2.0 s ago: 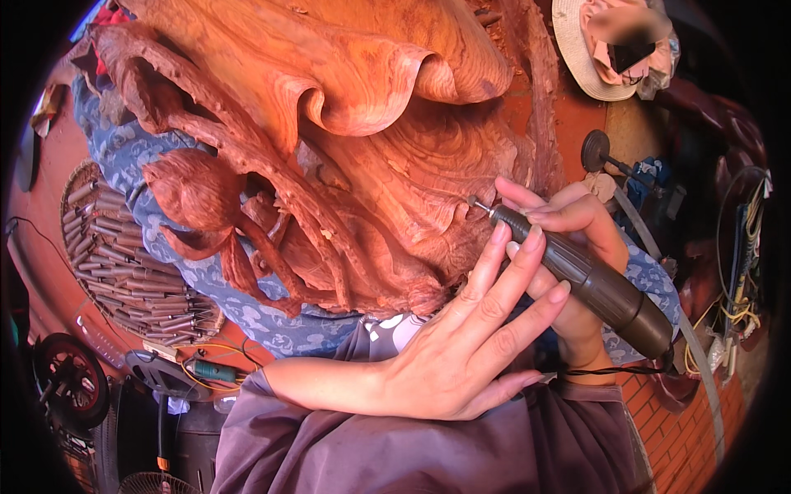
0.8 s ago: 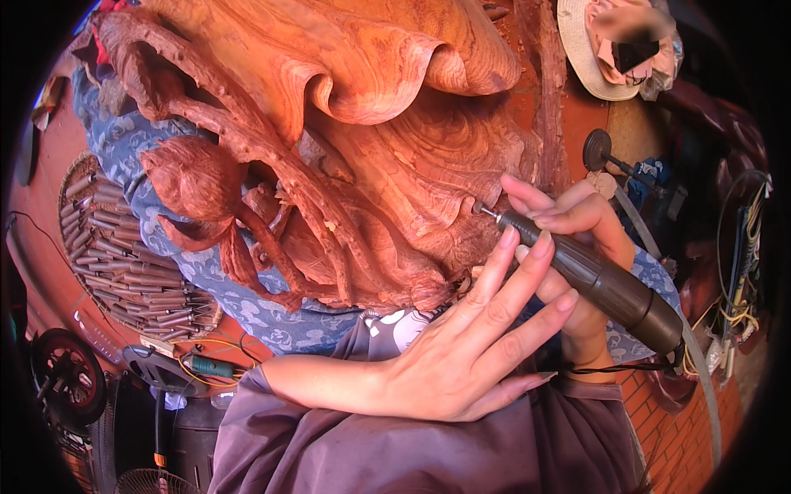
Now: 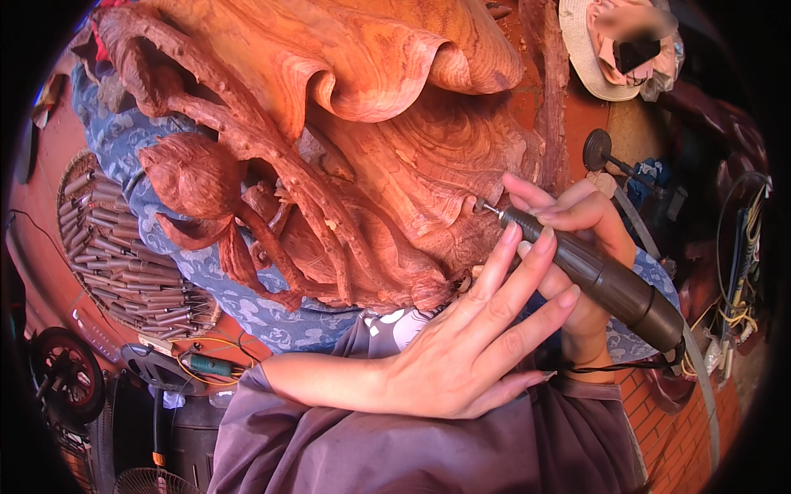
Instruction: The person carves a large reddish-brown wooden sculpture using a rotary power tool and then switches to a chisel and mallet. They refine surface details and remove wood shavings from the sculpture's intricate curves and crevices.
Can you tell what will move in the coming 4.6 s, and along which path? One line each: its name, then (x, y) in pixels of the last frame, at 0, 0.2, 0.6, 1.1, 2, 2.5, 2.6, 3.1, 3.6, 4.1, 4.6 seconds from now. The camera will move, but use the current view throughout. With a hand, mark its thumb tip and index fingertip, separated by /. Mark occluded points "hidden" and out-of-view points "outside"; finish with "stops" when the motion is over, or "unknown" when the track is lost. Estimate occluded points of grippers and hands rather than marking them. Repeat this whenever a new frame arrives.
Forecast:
right hand: (523, 255)/(548, 227) (524, 252)/(551, 224) (522, 249)/(551, 222) (525, 251)/(552, 228) (530, 249)/(554, 225) (525, 254)/(552, 220) (524, 254)/(552, 220) (529, 250)/(557, 223) (530, 253)/(552, 223) (525, 247)/(552, 215) (521, 243)/(544, 207)

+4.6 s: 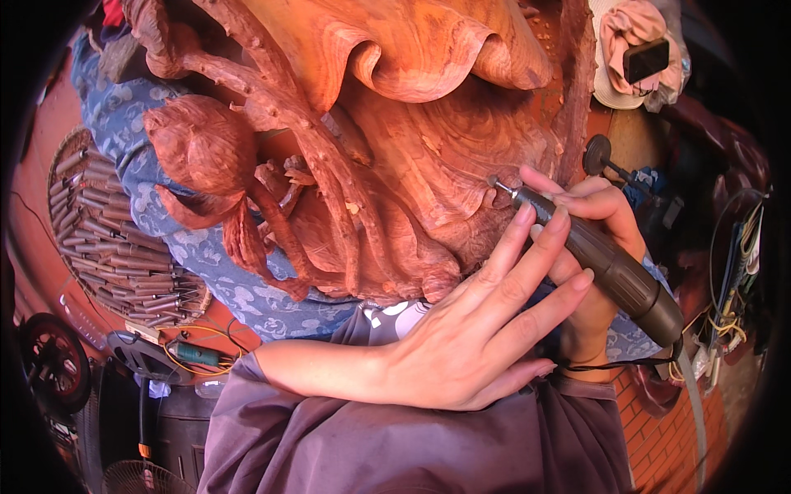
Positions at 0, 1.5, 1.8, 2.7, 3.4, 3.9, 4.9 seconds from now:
dark rotary carving tool: (599, 262) (601, 266) (600, 263) (600, 261) (596, 267) (599, 276) (495, 391)
right hand: (536, 239)/(559, 205) (535, 240)/(559, 214) (534, 239)/(559, 211) (527, 245)/(554, 211) (523, 254)/(548, 219) (530, 257)/(562, 219) (594, 336)/(599, 339)

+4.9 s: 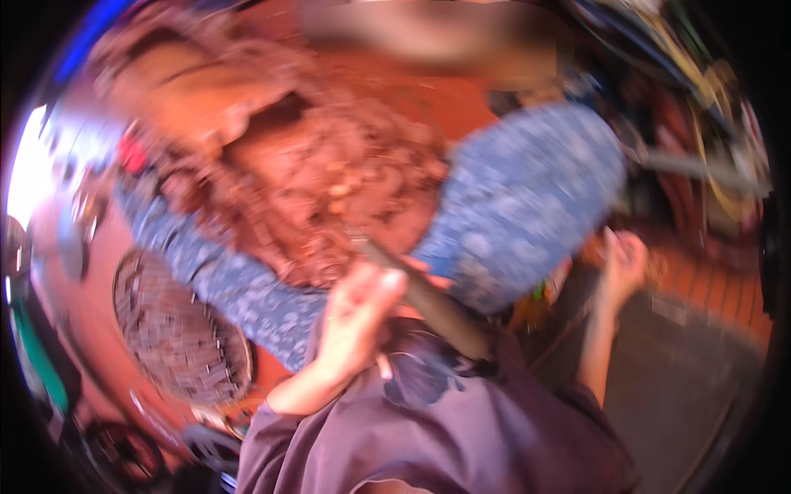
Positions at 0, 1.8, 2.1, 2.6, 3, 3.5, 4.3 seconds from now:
dark rotary carving tool: (429, 303) (662, 217) (482, 120) (456, 115) hidden hidden hidden
left hand: (395, 275)/(416, 267) (527, 292)/(535, 215) (194, 279)/(176, 265) (224, 298)/(205, 295) (265, 281)/(227, 285) (273, 275)/(231, 280) (269, 338)/(271, 333)
right hand: (609, 240)/(618, 240) (651, 229)/(652, 206) (485, 133)/(489, 126) (446, 127)/(452, 115) (472, 120)/(477, 108) (508, 121)/(513, 110) (544, 104)/(552, 95)

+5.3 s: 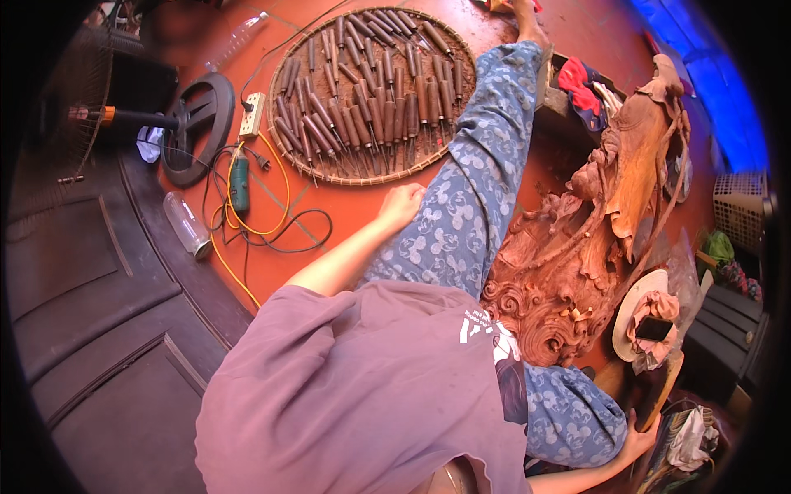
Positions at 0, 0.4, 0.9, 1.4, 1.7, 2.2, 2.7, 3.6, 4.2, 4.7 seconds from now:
wood-handled chisel: hidden hidden (383, 139) (374, 115) (580, 226) (557, 323) (549, 320) (570, 293) (560, 300) (561, 302)
long wooden mallet: (659, 395) (659, 393) (656, 393) (650, 404) (586, 484) outside outside outside (552, 468) (534, 418)
left hand: (424, 188)/(424, 190) (410, 184)/(412, 184) (405, 150)/(400, 146) (394, 107)/(396, 119) (563, 258)/(585, 235) (534, 372)/(543, 359) (553, 384)/(562, 377) (553, 320)/(544, 297) (549, 322)/(543, 304) (552, 328)/(544, 313)
right hand: (635, 413)/(653, 409) (634, 413)/(652, 409) (634, 411)/(647, 410) (633, 417)/(650, 415) (602, 469)/(616, 469) (595, 473)/(604, 482) (595, 475)/(605, 483) (601, 473)/(609, 481) (587, 445)/(612, 453) (569, 418)/(585, 421)

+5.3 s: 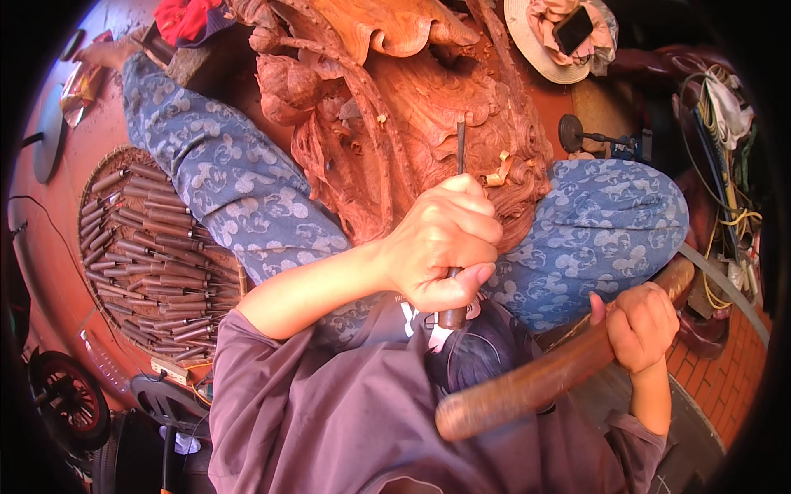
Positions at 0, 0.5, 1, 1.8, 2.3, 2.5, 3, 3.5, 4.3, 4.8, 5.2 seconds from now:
long wooden mallet: (562, 367) (558, 368) (553, 381) (563, 355) (566, 362) (567, 342) (563, 351) (552, 377) (563, 354) (555, 365) (555, 371)
left hand: (481, 280)/(451, 266) (473, 296)/(445, 279) (481, 283)/(458, 272) (486, 280)/(460, 267) (487, 275)/(452, 260) (487, 273)/(452, 256) (487, 274)/(457, 261) (480, 283)/(458, 269) (487, 266)/(457, 251) (482, 297)/(457, 278) (472, 294)/(446, 269)

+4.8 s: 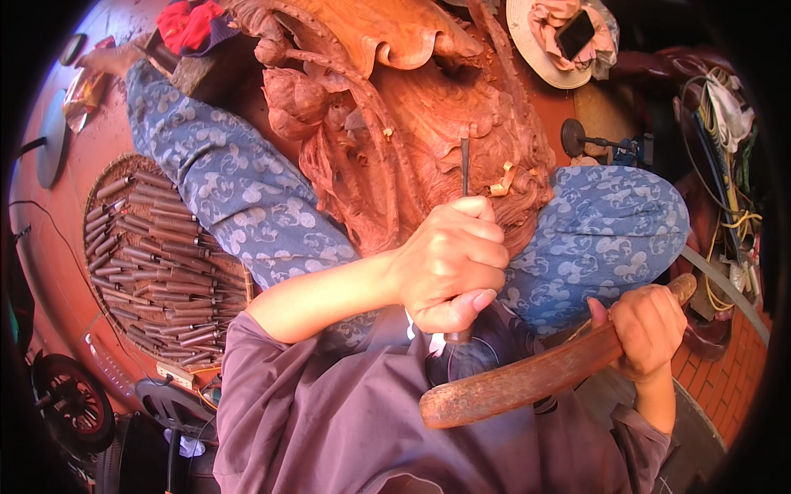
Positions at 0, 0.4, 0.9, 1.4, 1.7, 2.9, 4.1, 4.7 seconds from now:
long wooden mallet: (556, 369) (556, 375) (552, 341) (559, 347) (563, 376) (551, 366) (563, 355) (551, 368)
left hand: (485, 306)/(461, 287) (476, 303)/(450, 279) (465, 301)/(446, 274) (477, 292)/(460, 272) (487, 289)/(456, 266) (473, 305)/(461, 283) (475, 289)/(464, 267) (480, 296)/(469, 278)
right hand: (596, 302)/(618, 307) (595, 307)/(613, 316) (597, 301)/(612, 307) (599, 296)/(617, 302) (601, 294)/(619, 297) (586, 306)/(599, 309) (597, 287)/(615, 288) (592, 302)/(614, 303)

